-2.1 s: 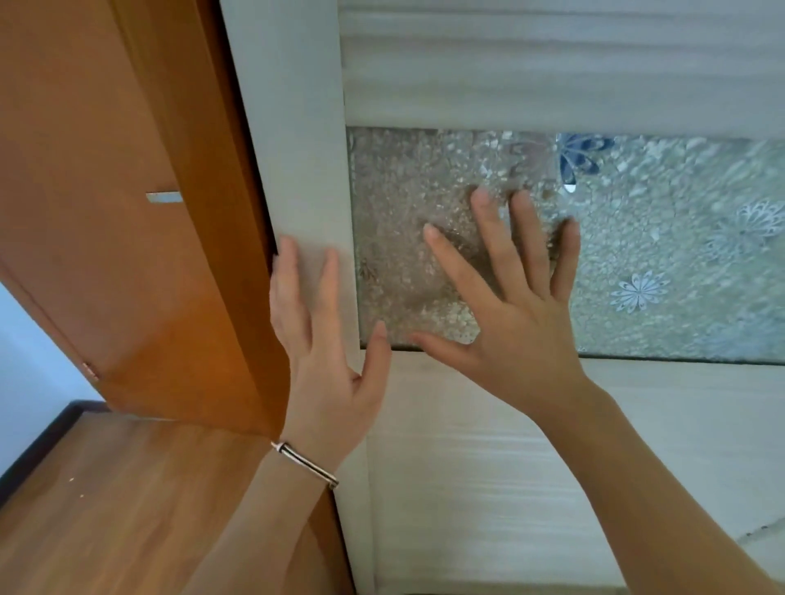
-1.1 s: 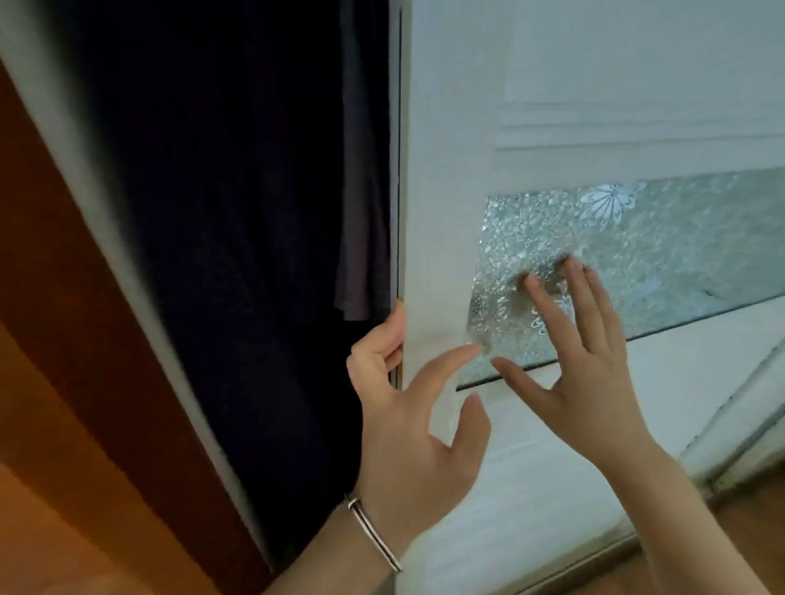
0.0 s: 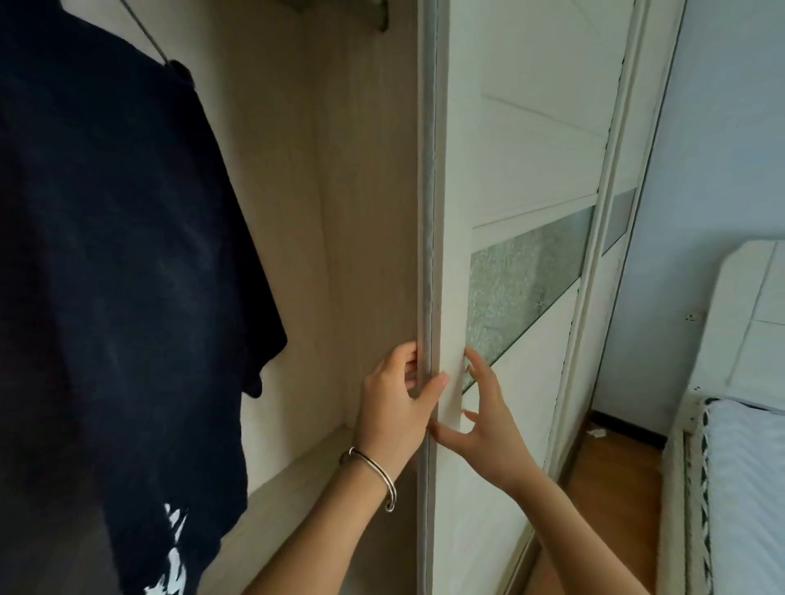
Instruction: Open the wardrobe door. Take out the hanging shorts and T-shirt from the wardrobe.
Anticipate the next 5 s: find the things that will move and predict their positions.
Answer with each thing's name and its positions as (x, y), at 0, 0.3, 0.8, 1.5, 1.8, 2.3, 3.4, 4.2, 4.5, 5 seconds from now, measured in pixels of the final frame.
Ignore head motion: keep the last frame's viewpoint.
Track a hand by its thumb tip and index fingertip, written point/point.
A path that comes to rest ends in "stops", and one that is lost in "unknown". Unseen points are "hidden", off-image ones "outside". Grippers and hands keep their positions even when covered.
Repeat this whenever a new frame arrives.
white sliding wardrobe door: (527, 288) (541, 277) (540, 262) hidden hidden hidden hidden hidden hidden hidden
navy shorts on purple hanger: (172, 319) (172, 319) (172, 319) (172, 319) (163, 222) (143, 202) hidden hidden hidden hidden
gray T-shirt on blue hanger: (43, 466) (43, 466) (43, 466) (43, 466) outside outside hidden hidden hidden hidden
left hand: (445, 372)/(425, 342) (469, 351)/(450, 331) (429, 362)/(435, 364) outside outside outside unknown
right hand: (419, 422)/(457, 343) (444, 403)/(480, 323) (448, 345)/(476, 298) outside outside outside unknown

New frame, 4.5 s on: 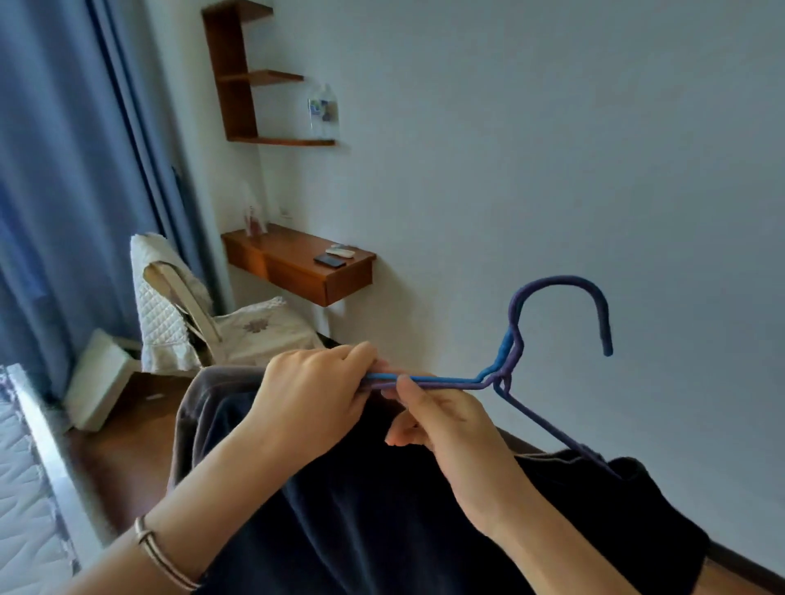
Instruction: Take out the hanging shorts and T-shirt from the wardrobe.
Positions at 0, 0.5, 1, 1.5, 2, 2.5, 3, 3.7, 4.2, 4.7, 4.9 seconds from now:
navy shorts on purple hanger: (392, 521) (338, 395) (213, 351) (97, 337) outside outside outside outside outside stops
gray T-shirt on blue hanger: (202, 405) (130, 398) outside (25, 387) (43, 385) outside outside outside outside stops
left hand: (366, 388)/(362, 391) (275, 298)/(284, 291) (143, 276)/(130, 273) (10, 269)/outside outside outside outside outside outside outside (47, 387)/(37, 381)
right hand: (390, 381)/(367, 380) (369, 295)/(370, 281) (219, 263)/(227, 263) (81, 252)/(88, 247) outside outside outside outside outside outside outside

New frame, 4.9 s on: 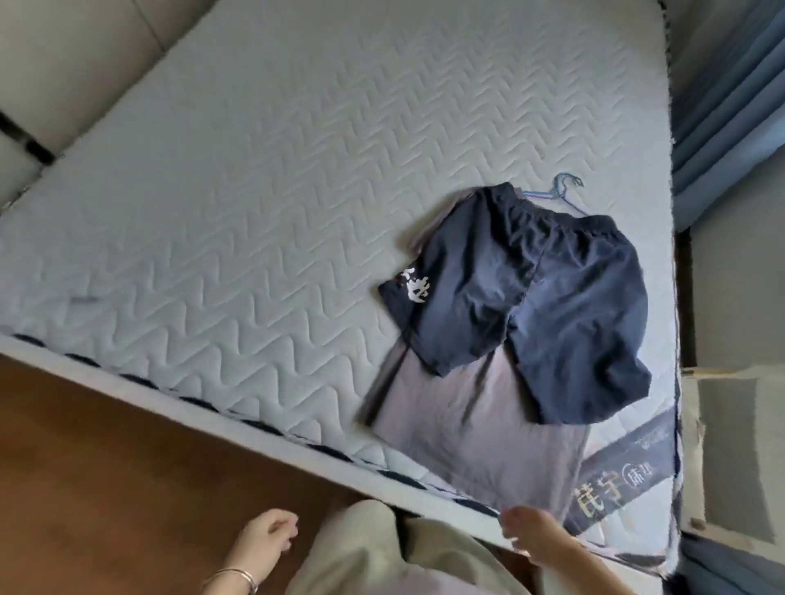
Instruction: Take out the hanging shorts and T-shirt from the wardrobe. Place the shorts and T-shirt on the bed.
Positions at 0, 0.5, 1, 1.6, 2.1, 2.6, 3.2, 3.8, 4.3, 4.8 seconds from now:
left hand: (291, 531)/(299, 531) outside outside outside outside outside outside outside outside outside
right hand: (503, 520)/(498, 522) (407, 496)/(402, 511) (68, 489)/(68, 497) outside outside outside outside outside outside outside

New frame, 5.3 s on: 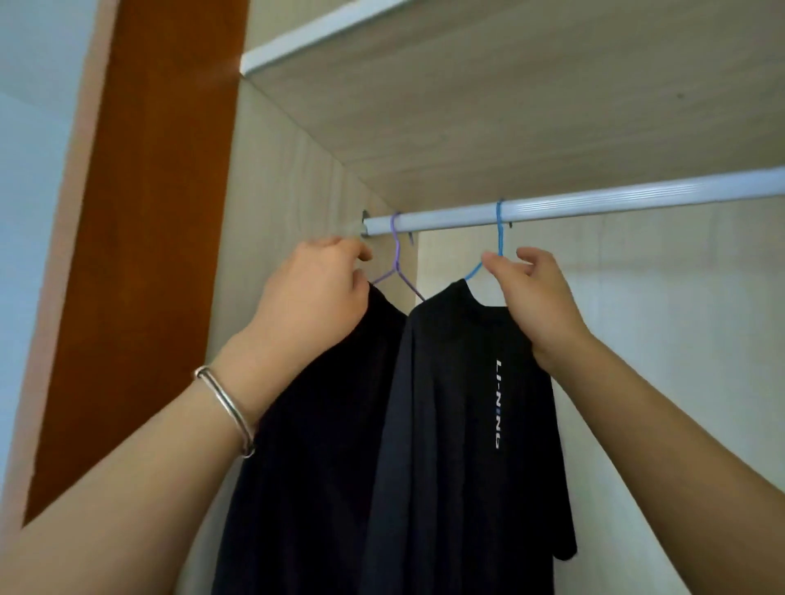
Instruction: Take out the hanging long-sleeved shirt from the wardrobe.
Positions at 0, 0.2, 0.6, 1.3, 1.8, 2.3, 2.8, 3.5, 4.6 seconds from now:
black Li-Ning shirt on blue hanger: (466, 454) (470, 432) (470, 417) (311, 506) outside hidden hidden hidden hidden
black trousers on purple hanger: (313, 466) (317, 431) (333, 415) (33, 567) hidden hidden hidden hidden hidden
left hand: (356, 269)/(364, 252) (354, 281)/(339, 274) (357, 285)/(341, 292) (253, 293)/(233, 315) unknown
right hand: (487, 251)/(510, 245) (443, 264)/(457, 266) (470, 249)/(473, 244) (315, 281)/(293, 285) unknown

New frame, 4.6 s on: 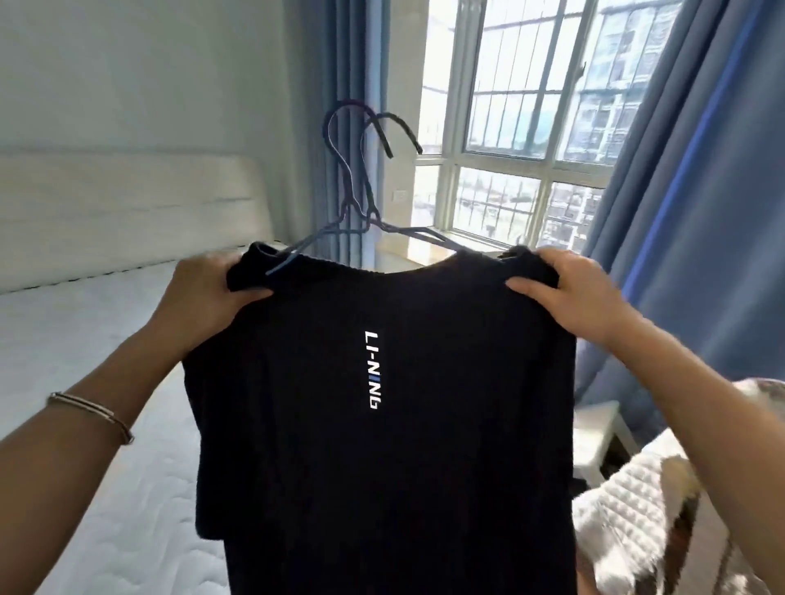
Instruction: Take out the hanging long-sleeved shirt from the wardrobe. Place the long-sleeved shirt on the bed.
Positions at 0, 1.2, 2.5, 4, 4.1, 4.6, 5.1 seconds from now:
black Li-Ning shirt on blue hanger: (392, 442) (221, 354) (237, 439) (237, 437) (238, 439) (238, 432) (238, 432)
left hand: (271, 287)/(248, 280) (120, 224)/(105, 216) (181, 447)/(164, 449) (153, 543)/(146, 564) (143, 557)/(140, 570) (201, 541)/(203, 542) (303, 562)/(305, 561)
right hand: (505, 278)/(512, 261) (253, 207)/(264, 208) (280, 405)/(292, 401) (345, 435)/(349, 439) (349, 438)/(354, 441) (354, 454)/(354, 458) (440, 498)/(441, 506)

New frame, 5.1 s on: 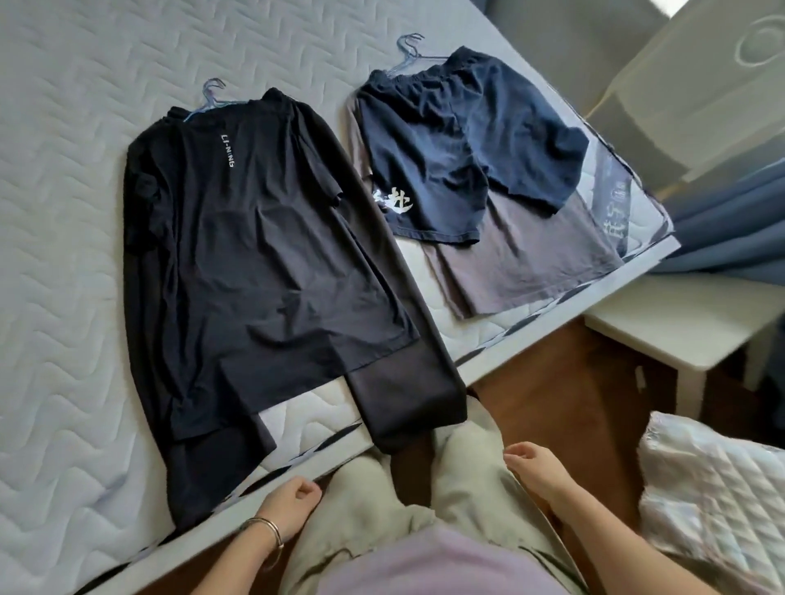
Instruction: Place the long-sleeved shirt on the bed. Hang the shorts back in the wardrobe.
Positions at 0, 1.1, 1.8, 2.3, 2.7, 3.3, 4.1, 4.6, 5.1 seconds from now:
navy shorts on purple hanger: (466, 141) (466, 141) (466, 141) (466, 141) (446, 147) (467, 115) outside (688, 11) hidden
left hand: (319, 494)/(319, 502) (445, 390)/(453, 395) (498, 199)/(508, 188) (435, 95)/(426, 92) (430, 118)/(421, 117) (435, 117)/(428, 113) outside unknown
right hand: (506, 458)/(502, 456) (664, 343)/(652, 347) (603, 158)/(597, 170) (476, 64)/(469, 68) (431, 59)/(429, 52) (448, 16)/(443, 18) outside unknown

